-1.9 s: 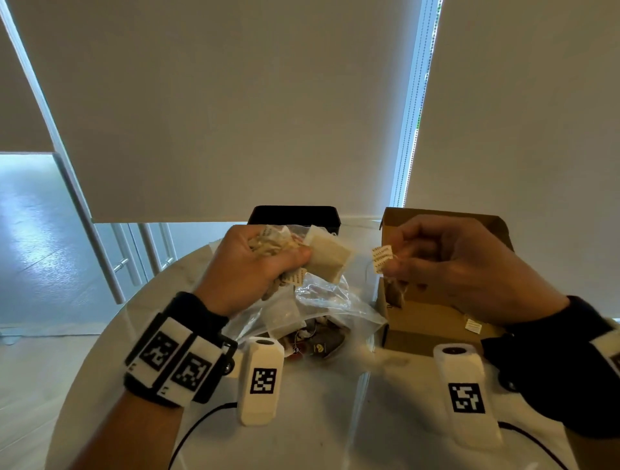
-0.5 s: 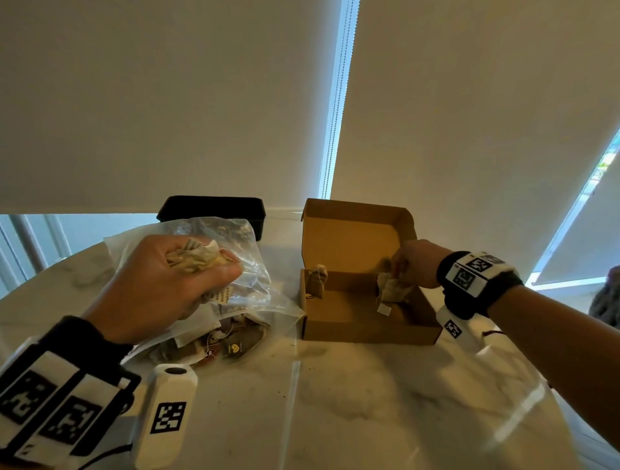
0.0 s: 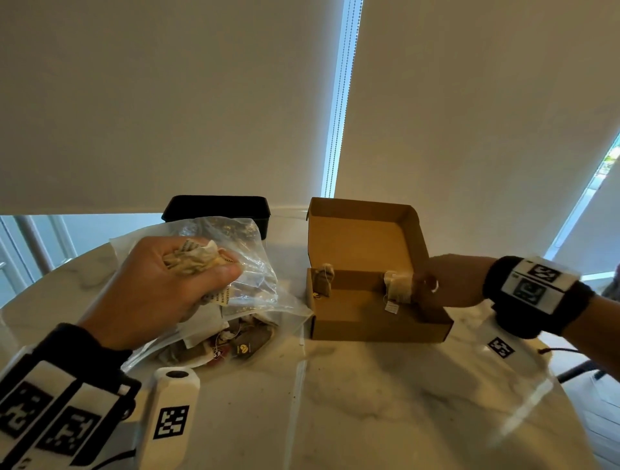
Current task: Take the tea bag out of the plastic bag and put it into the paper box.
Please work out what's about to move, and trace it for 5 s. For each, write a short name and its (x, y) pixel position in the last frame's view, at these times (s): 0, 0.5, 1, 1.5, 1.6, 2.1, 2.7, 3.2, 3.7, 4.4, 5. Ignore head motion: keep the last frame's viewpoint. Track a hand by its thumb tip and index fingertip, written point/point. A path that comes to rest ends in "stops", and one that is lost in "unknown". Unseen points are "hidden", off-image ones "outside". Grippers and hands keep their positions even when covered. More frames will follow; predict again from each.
brown cardboard box: (370, 275) (383, 285) (368, 282) stops
bunch of tea bags: (197, 262) (203, 267) (208, 272) (209, 276) (209, 276) (217, 277) (241, 287) (235, 296) (234, 299) (231, 287) (217, 285)
cream tea bag: hidden hidden hidden hidden hidden hidden hidden (248, 274) (233, 280) (287, 219) (273, 244)
cream tea bag: hidden hidden hidden hidden hidden hidden hidden hidden hidden (250, 268) (236, 260)
left hand: (241, 265)/(219, 280) (244, 272)/(223, 288) (268, 282)/(241, 286) (253, 286)/(235, 291) (249, 288)/(235, 293) (255, 284)/(244, 291) (277, 316)/(277, 253) (263, 294)/(274, 257) (270, 302)/(266, 285) (259, 275)/(259, 282) (248, 269)/(255, 265)
right hand: (417, 302)/(414, 299) (425, 336)/(417, 338) (400, 290)/(381, 281) (385, 296)/(378, 284) (384, 298)/(376, 285) (376, 270)/(376, 262) (252, 292)/(244, 273) (295, 273)/(283, 270) (245, 275)/(252, 275) (302, 202)/(295, 214) (289, 227)/(279, 237)

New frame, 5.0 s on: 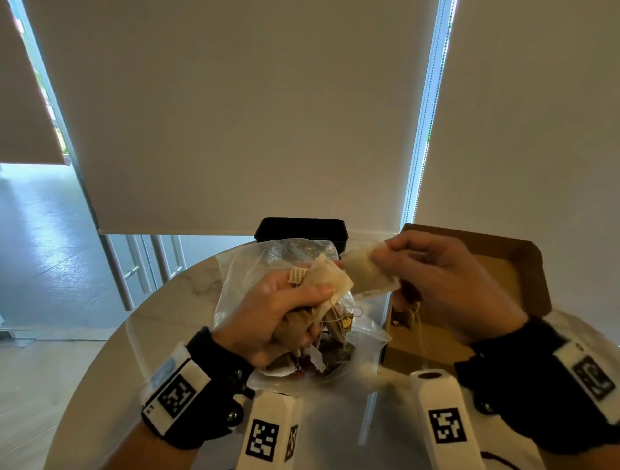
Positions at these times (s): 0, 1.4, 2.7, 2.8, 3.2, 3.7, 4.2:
bunch of tea bags: (310, 302) (294, 283) (285, 291) (286, 291) (290, 295) (299, 300) (312, 307)
cream tea bag: (368, 270) (319, 254) (497, 331) (496, 333) (495, 334) (508, 328) (508, 328)
cream tea bag: (327, 281) (303, 263) (303, 270) (304, 270) (308, 273) (317, 284) (336, 292)
left hand: (339, 290)/(343, 287) (315, 272)/(314, 289) (321, 285)/(308, 294) (316, 279)/(306, 295) (316, 286)/(314, 297) (326, 290)/(322, 308) (345, 302)/(348, 303)
right hand: (379, 253)/(368, 262) (331, 264)/(328, 261) (502, 337)/(462, 308) (501, 342)/(467, 317) (495, 346)/(477, 330) (432, 292)/(431, 286) (353, 279)/(349, 294)

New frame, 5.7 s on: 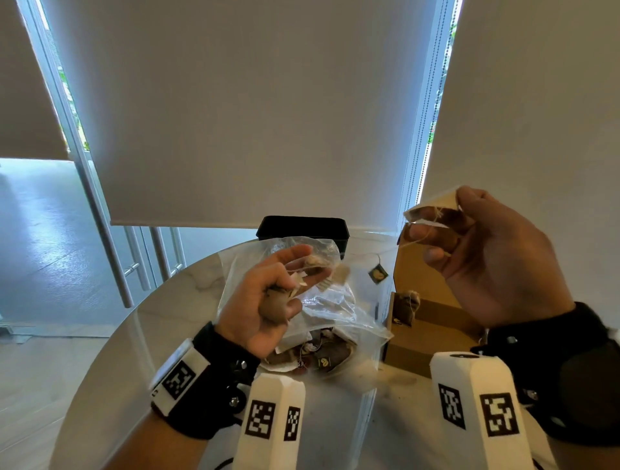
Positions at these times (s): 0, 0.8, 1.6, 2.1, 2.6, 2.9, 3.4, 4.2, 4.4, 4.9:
bunch of tea bags: (281, 298) (297, 309) (323, 334) (340, 351) (330, 298) (334, 310) (298, 294) (285, 284) (307, 295) (321, 301)
cream tea bag: (434, 204) (509, 166) (535, 187) (539, 200) (457, 256) (426, 285) (357, 263) (337, 260) (372, 270) (379, 274)
cream tea bag: hidden hidden hidden hidden (358, 280) (367, 294) (324, 290) (305, 276) (312, 279) (331, 286)
left hand: (298, 286)/(313, 253) (301, 294)/(320, 287) (353, 351)/(349, 344) (371, 321)/(360, 323) (344, 271)/(367, 256) (376, 262)/(390, 272) (327, 253)/(331, 264) (304, 241)/(307, 247) (337, 254)/(335, 257) (344, 262)/(343, 257)
right hand: (463, 189)/(455, 198) (548, 150)/(523, 159) (548, 154)/(528, 175) (518, 168)/(505, 187) (426, 233)/(424, 252) (393, 259)/(392, 280) (388, 281)/(368, 283) (408, 279)/(391, 268) (383, 268)/(373, 238) (365, 256)/(373, 225)

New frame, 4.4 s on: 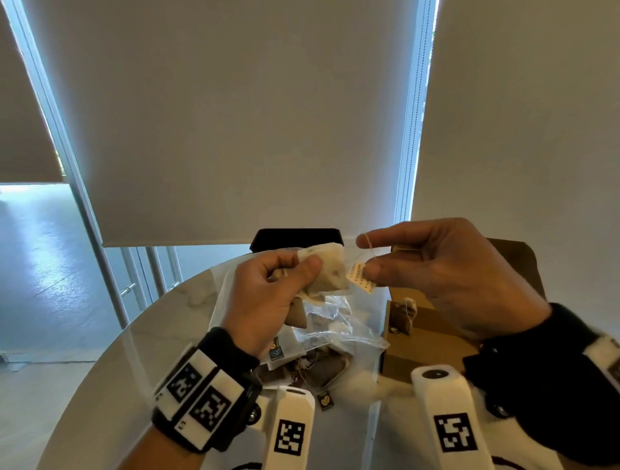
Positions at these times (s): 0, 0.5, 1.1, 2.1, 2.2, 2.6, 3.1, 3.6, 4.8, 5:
bunch of tea bags: (294, 305) (308, 311) (320, 313) (312, 315) (315, 316) (315, 321) (316, 320) (318, 312) (284, 313) (271, 305)
cream tea bag: (324, 268) (343, 276) (422, 308) (511, 346) (510, 346) (507, 345) (511, 342) stops
cream tea bag: (299, 288) (319, 295) (344, 303) (336, 306) (339, 307) (340, 310) (344, 309) (365, 288) (336, 262) (318, 256)
left hand: (321, 261)/(322, 265) (329, 269)/(330, 265) (352, 290)/(350, 283) (343, 298)/(347, 283) (344, 299)/(349, 283) (344, 304)/(349, 293) (344, 298)/(352, 287) (349, 285)/(347, 263) (315, 265)/(325, 272) (301, 258)/(312, 262)
right hand: (367, 274)/(357, 243) (352, 263)/(359, 231) (407, 279)/(395, 231) (499, 331)/(480, 332) (500, 335)/(477, 331) (489, 350)/(466, 339) (445, 325)/(433, 304) (363, 293)/(362, 289) (393, 326)/(387, 335) (414, 317)/(410, 328)

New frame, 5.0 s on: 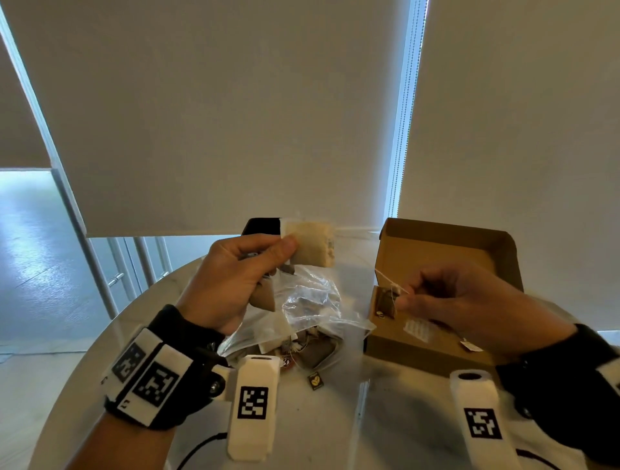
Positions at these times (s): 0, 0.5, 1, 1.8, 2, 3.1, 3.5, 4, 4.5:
brown cardboard box: (446, 296) (446, 296) (446, 296) (446, 296) (446, 296) (446, 296) (446, 296) (446, 296) (462, 318)
bunch of tea bags: (263, 291) (280, 299) (316, 317) (316, 313) (315, 312) (317, 316) stops
cream tea bag: (309, 243) (330, 270) (369, 305) (473, 318) (483, 327) (477, 333) (476, 334) hidden hidden
left hand: (292, 245)/(303, 249) (317, 264)/(323, 263) (363, 290)/(361, 288) (357, 298)/(358, 292) (354, 296)/(355, 291) (357, 301)/(358, 297) (358, 302)/(358, 297) (359, 302)/(359, 298) (333, 297)/(354, 286)
right hand: (399, 301)/(395, 311) (426, 271)/(414, 262) (362, 287)/(349, 281) (463, 301)/(466, 306) (473, 308)/(476, 313) (464, 343)/(449, 325) (463, 343)/(452, 327) (453, 350)/(451, 344) (457, 378)/(451, 373)

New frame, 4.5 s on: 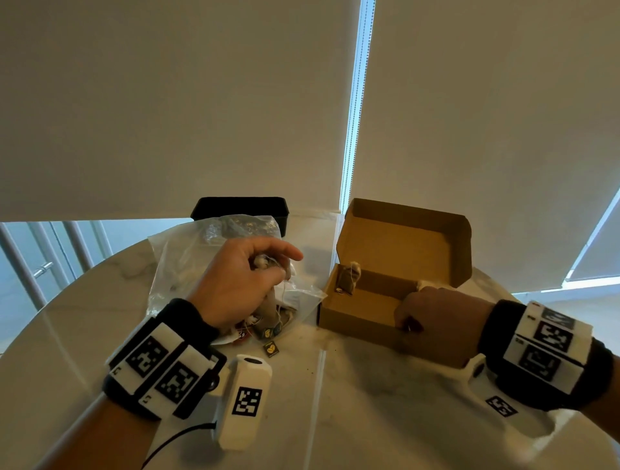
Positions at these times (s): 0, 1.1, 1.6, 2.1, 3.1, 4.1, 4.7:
bunch of tea bags: (267, 289) (254, 294) (212, 263) (259, 299) (248, 301) (242, 302) (241, 302)
brown tea bag: (266, 262) (295, 236) (242, 203) (300, 253) (346, 276) stops
left hand: (285, 267)/(305, 256) (289, 244)/(300, 238) (235, 208)/(253, 207) (289, 248)/(305, 245) (282, 252)/(283, 241) (278, 250)/(278, 245) (275, 249)/(277, 245)
right hand: (396, 334)/(392, 331) (302, 248)/(291, 250) (277, 295)/(266, 308) (310, 252)/(307, 251) (348, 267)/(344, 265) (363, 282)/(359, 285) (364, 289)/(356, 292)

